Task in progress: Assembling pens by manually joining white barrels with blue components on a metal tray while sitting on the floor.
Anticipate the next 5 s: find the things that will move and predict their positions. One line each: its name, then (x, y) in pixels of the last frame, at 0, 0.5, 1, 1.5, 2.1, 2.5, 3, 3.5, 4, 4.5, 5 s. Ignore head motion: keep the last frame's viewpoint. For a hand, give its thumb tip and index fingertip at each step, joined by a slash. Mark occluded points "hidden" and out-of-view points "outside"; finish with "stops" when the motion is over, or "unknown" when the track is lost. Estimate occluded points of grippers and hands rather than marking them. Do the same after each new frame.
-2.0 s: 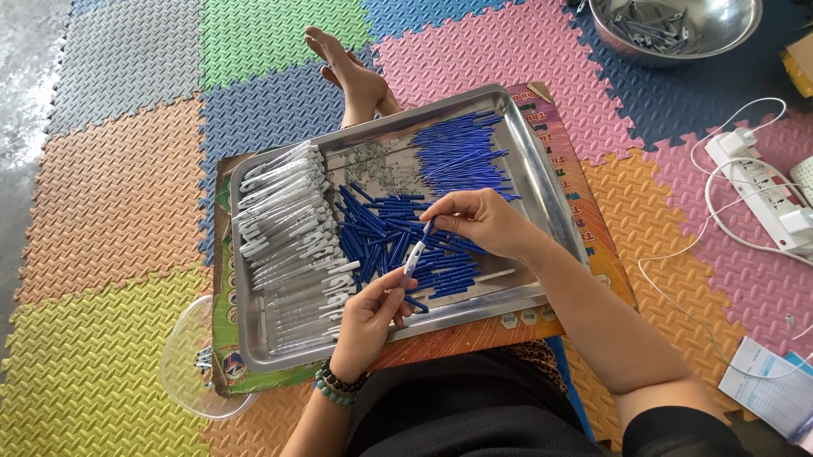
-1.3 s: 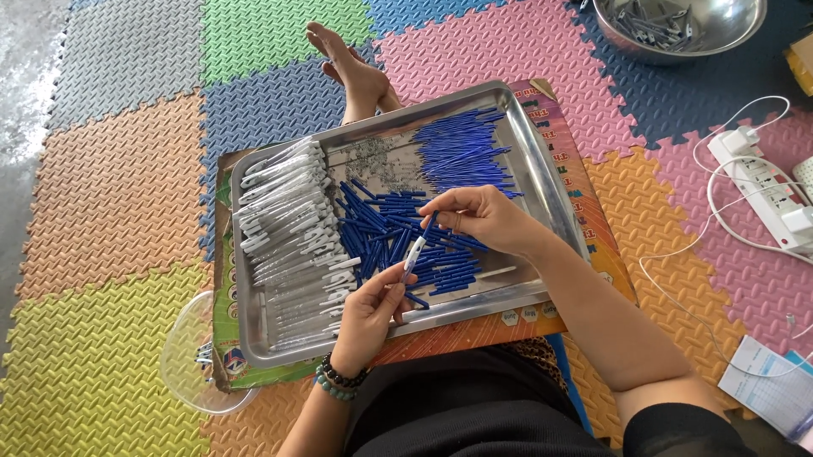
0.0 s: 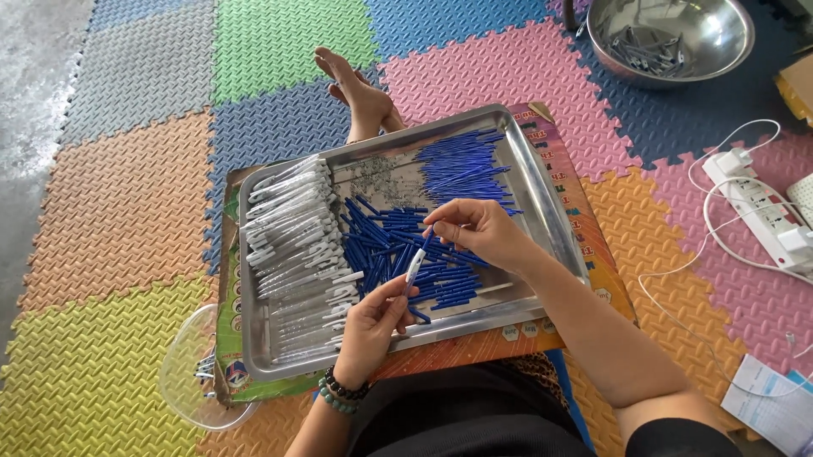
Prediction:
white and clear pen barrel: (412, 273) (413, 270) (409, 271) (411, 270) (414, 271) (412, 266) (413, 268) (413, 266) (157, 316) hidden hidden
left hand: (404, 304)/(408, 278) (403, 303)/(410, 280) (399, 301)/(406, 279) (400, 295)/(405, 275) (404, 295)/(408, 273) (400, 292)/(407, 271) (402, 295)/(407, 273) (402, 294)/(407, 272) (179, 342)/(163, 322) (199, 310)/(183, 294) (298, 290)/(300, 281)
right hand: (436, 231)/(427, 223) (434, 239)/(423, 231) (429, 250)/(420, 244) (423, 245)/(431, 256) (424, 245)/(441, 258) (422, 233)/(428, 248) (429, 234)/(425, 244) (427, 232)/(424, 243) (436, 200)/(437, 198) (407, 204)/(406, 205) (402, 198)/(407, 197)

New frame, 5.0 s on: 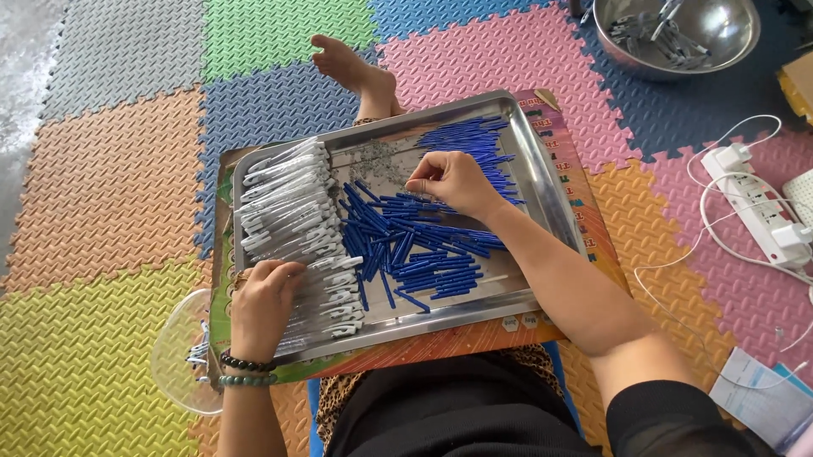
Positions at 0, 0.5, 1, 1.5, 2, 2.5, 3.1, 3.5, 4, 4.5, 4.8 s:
white and clear pen barrel: hidden (355, 242) (391, 255) (395, 260) (395, 256) (402, 257) (407, 259) (413, 262) (421, 265) (420, 264) (402, 259)
thin blue ink refill: hidden hidden hidden hidden hidden hidden (467, 208) (447, 225) (454, 223) hidden hidden
left hand: (298, 278)/(300, 269) (351, 259)/(354, 241) (388, 272)/(394, 256) (392, 280)/(399, 265) (395, 283)/(397, 262) (394, 277)/(400, 256) (396, 279)/(403, 258) (402, 282)/(410, 260) (407, 285)/(414, 261) (408, 288)/(416, 266) (396, 283)/(399, 258)
right hand: (406, 187)/(411, 186) (408, 179)/(405, 179) (388, 220)/(388, 215) (395, 234)/(395, 226) (486, 224)/(492, 217) (476, 207)/(478, 205) (477, 202)/(471, 200) (470, 211)/(464, 211) (478, 203)/(464, 205) (465, 230)/(453, 205) (496, 268)/(498, 245)

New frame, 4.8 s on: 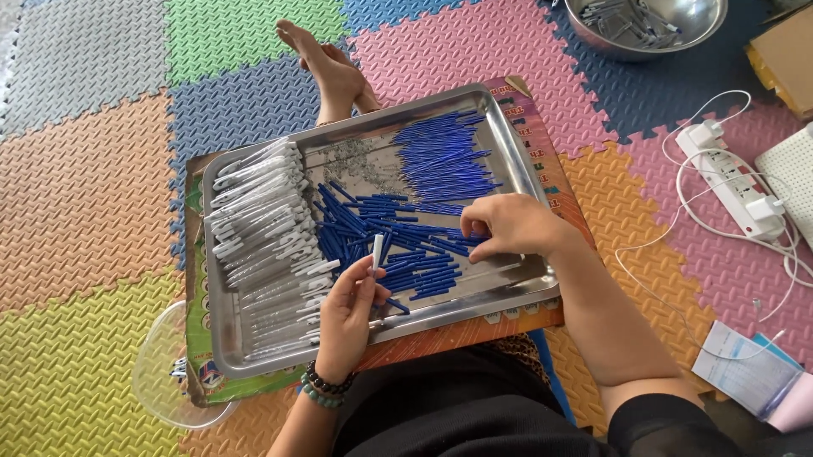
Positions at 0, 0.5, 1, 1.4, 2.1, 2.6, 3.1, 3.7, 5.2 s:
white and clear pen barrel: (377, 259) (391, 264) (395, 267) (388, 264) (380, 262) (380, 262) (381, 261) (380, 260) (369, 266)
dark blue pen plunger: hidden (448, 225) (416, 242) (397, 238) (392, 232) (392, 228) (390, 229) (387, 235) (356, 227)
left hand: (373, 284)/(374, 258) (378, 286)/(386, 262) (379, 289)/(390, 263) (375, 285)/(385, 261) (368, 283)/(378, 258) (370, 283)/(378, 259) (370, 283)/(378, 259) (369, 283)/(377, 260) (366, 277)/(368, 248)
right hand: (473, 261)/(474, 238) (447, 228)/(446, 224) (427, 241)/(422, 238) (402, 237)/(401, 235) (401, 229)/(400, 229) (398, 215)/(392, 209) (395, 226)/(390, 221) (389, 235)/(390, 235) (392, 215)/(384, 222)

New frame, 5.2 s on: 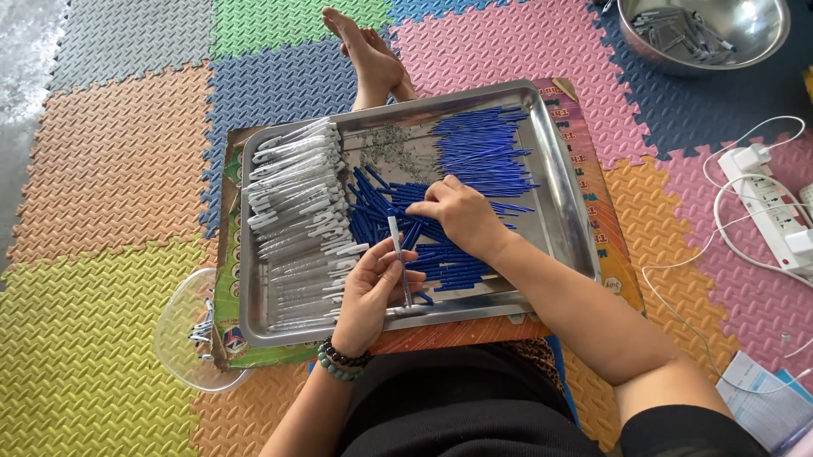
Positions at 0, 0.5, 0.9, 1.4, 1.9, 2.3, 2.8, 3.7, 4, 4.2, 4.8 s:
white and clear pen barrel: (399, 253) (392, 251) (126, 308) hidden hidden hidden hidden hidden hidden hidden hidden
white and clear pen barrel: hidden hidden hidden hidden (357, 256) (408, 263) (401, 260) (401, 256) (404, 255) (406, 256) (412, 256)
dark blue pen plunger: (390, 213) (387, 215) (109, 281) hidden hidden hidden hidden hidden hidden hidden hidden
thin blue ink refill: hidden hidden hidden hidden hidden hidden hidden (430, 205) (429, 216) (432, 210) (429, 223)
left hand: (395, 263)/(400, 235) (387, 266)/(388, 234) (140, 321)/(116, 304) (326, 272)/(330, 259) (349, 265)/(351, 250) (400, 267)/(407, 253) (395, 262)/(403, 247) (398, 264)/(404, 243) (400, 265)/(404, 246) (402, 267)/(407, 247) (405, 270)/(411, 249)
right hand: (425, 206)/(415, 211) (428, 210)/(435, 208) (447, 194)/(433, 185) (436, 196)/(432, 188) (424, 207)/(425, 200) (420, 224)/(420, 217) (468, 183)/(467, 182) (449, 197)/(443, 195) (445, 204)/(437, 201) (449, 198)/(441, 194) (434, 217)/(413, 200)

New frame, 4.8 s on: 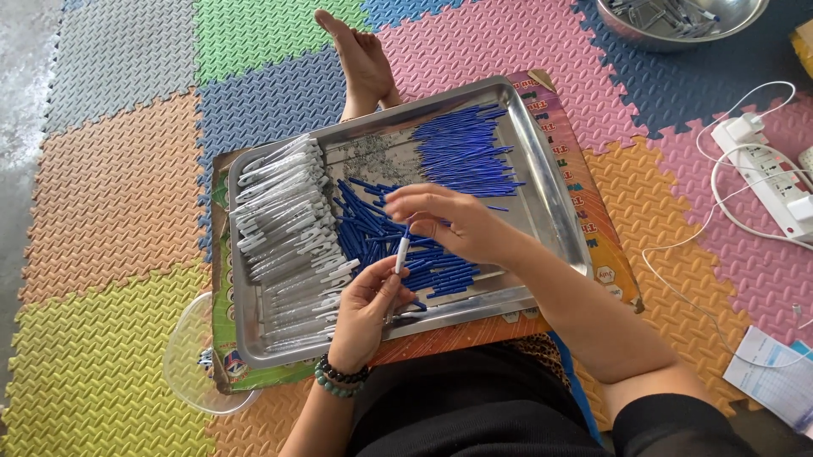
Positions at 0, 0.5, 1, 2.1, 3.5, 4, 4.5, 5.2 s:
dark blue pen plunger: hidden hidden (405, 217) (403, 233) (402, 231) (401, 234) hidden hidden
right hand: (413, 225)/(389, 210) (421, 213)/(432, 213) (407, 217)/(400, 187) (412, 232)/(407, 228) (405, 224)/(402, 224) (404, 232)/(401, 235) (402, 231)/(410, 239) (408, 226)/(423, 250)

